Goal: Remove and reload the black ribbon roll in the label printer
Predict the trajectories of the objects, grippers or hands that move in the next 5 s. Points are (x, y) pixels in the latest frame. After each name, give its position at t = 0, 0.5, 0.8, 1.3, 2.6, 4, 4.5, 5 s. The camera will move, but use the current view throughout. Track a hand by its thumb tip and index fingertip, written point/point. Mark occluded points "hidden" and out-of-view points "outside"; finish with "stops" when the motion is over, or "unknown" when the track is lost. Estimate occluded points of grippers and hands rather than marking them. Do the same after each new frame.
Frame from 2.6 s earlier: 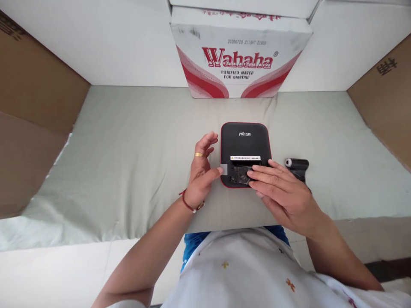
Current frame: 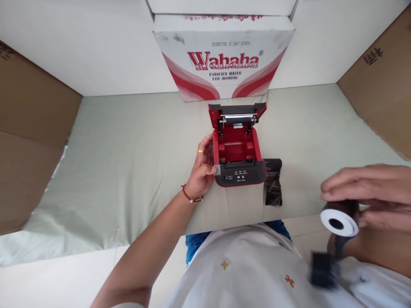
black ribbon roll with white core: (341, 216) (239, 145) (236, 144) (235, 144) (233, 147) hidden hidden (235, 147)
left hand: (217, 171)/(214, 135) (218, 171)/(215, 136) (218, 172)/(215, 136) (220, 185)/(224, 168) (237, 190)/(248, 181) (230, 189)/(243, 179) (214, 165)/(211, 138) (219, 167)/(207, 133)
right hand: (313, 191)/(302, 172) (248, 148)/(240, 144) (244, 146)/(233, 140) (243, 149)/(238, 150) (252, 147)/(243, 146) (252, 170)/(238, 163) (259, 185)/(241, 178) (259, 183)/(242, 181)

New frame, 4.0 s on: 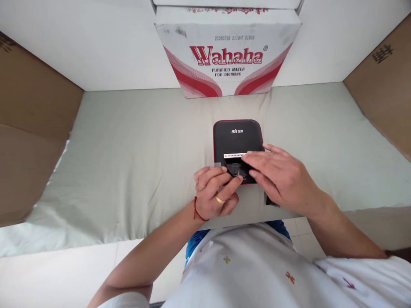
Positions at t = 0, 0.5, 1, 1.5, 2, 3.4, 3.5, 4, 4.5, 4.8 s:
black ribbon roll with white core: (270, 184) (270, 184) (270, 184) (270, 184) (270, 184) (270, 184) (278, 166) (275, 166) (233, 144) (234, 147)
black ribbon roll with white core: hidden hidden (235, 146) (235, 145) (235, 148) (302, 162) stops
left hand: (230, 187)/(243, 178) (213, 163)/(211, 135) (219, 165)/(207, 130) (217, 168)/(210, 134) (217, 165)/(211, 134) (217, 164)/(212, 134) (217, 164)/(212, 134) (218, 165)/(212, 134) (217, 165)/(213, 136) (232, 188)/(233, 168)
right hand: (252, 168)/(238, 162) (259, 184)/(241, 176) (259, 182)/(242, 180) (245, 145)/(238, 142) (244, 142)/(238, 146) (283, 165)/(273, 158) (276, 168)/(266, 160) (276, 170)/(260, 156) (243, 145)/(236, 140) (238, 143)/(232, 141)

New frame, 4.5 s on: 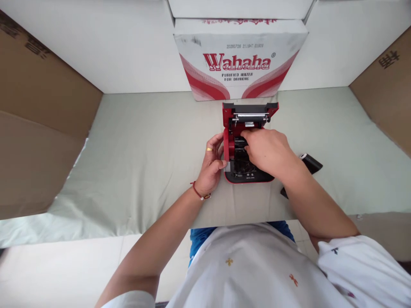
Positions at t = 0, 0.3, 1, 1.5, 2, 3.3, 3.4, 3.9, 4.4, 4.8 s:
black ribbon roll with white core: (243, 144) (244, 146) hidden hidden hidden (298, 145) (304, 152) (280, 150) stops
black ribbon roll with white core: (311, 163) (311, 163) (311, 163) (311, 163) (311, 163) hidden hidden (309, 161) (301, 162) (244, 146)
left hand: (226, 163)/(222, 136) (240, 187)/(242, 166) (248, 183)/(260, 181) (246, 186)/(261, 185) (229, 166)/(212, 128) (230, 167)/(223, 133) stops
right hand: (250, 146)/(243, 141) (247, 143)/(240, 142) (273, 157)/(252, 153) (268, 164)/(259, 168) (270, 185)/(251, 181) (288, 151)/(285, 143) (292, 155)/(290, 148) (309, 162)/(305, 157) (302, 170)/(286, 162) (253, 146)/(246, 147)

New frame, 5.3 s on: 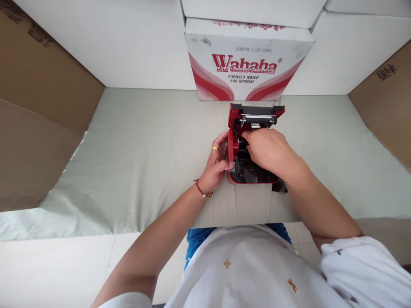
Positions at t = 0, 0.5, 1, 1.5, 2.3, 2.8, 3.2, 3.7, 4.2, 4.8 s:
black ribbon roll with white core: (246, 145) (250, 147) (250, 147) (250, 147) (250, 147) (250, 147) (246, 146) (245, 149) (304, 145) (299, 157)
left hand: (235, 167)/(229, 133) (247, 188)/(258, 169) (248, 186)/(265, 173) (248, 189)/(265, 185) (232, 168)/(221, 137) (235, 169)/(221, 128) (234, 170)/(226, 131) (234, 170)/(227, 131) (233, 167)/(230, 132) (232, 166)/(230, 132)
right hand: (254, 145)/(246, 145) (278, 113)/(269, 107) (273, 128)/(253, 120) (275, 161)/(259, 161) (269, 188)/(249, 180) (271, 187)/(253, 182) (253, 145)/(248, 145) (257, 147)/(251, 152) (300, 154)/(296, 144) (291, 157)/(283, 151)

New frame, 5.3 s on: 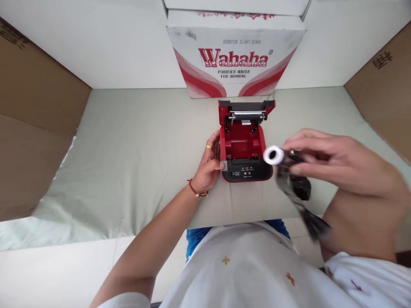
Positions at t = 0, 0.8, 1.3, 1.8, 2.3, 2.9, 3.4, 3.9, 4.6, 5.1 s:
black ribbon roll with white core: (261, 147) (242, 143) (243, 148) (243, 148) (243, 148) (243, 148) (243, 148) (238, 146) (278, 159) (275, 160)
black ribbon roll with white core: (301, 181) (301, 181) (301, 181) (301, 181) (301, 181) (301, 181) (301, 181) (301, 181) (301, 181) (305, 158)
left hand: (225, 166)/(223, 131) (243, 183)/(250, 161) (246, 189)/(256, 180) (248, 189)/(259, 186) (237, 184)/(248, 174) (226, 164)/(215, 125) (225, 164)/(215, 128) (223, 164)/(218, 132) (225, 163)/(223, 133) (224, 163)/(223, 134)

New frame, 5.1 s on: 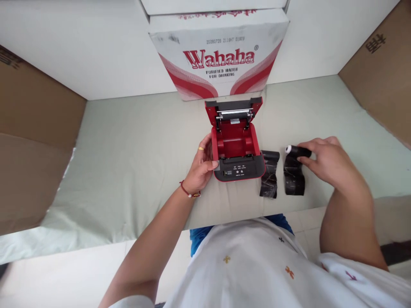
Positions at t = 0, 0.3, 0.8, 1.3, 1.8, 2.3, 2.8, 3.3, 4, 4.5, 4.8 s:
black ribbon roll with white core: (299, 151) (276, 160) (262, 155) (232, 139) (233, 143) (233, 143) (233, 143) hidden hidden hidden hidden
left hand: (216, 163)/(214, 134) (216, 163)/(214, 133) (215, 163)/(213, 133) (216, 163)/(214, 133) (217, 164)/(213, 133) (233, 195)/(247, 178) (236, 191)/(246, 177) (235, 191)/(246, 176) (236, 194)/(247, 177) (211, 156)/(201, 132) (210, 162)/(204, 124)
right hand: (298, 155)/(292, 148) (280, 163)/(272, 158) (267, 162)/(257, 149) (240, 142)/(235, 140) (242, 163)/(230, 160) (255, 184)/(236, 176) (244, 113)/(229, 98) unknown

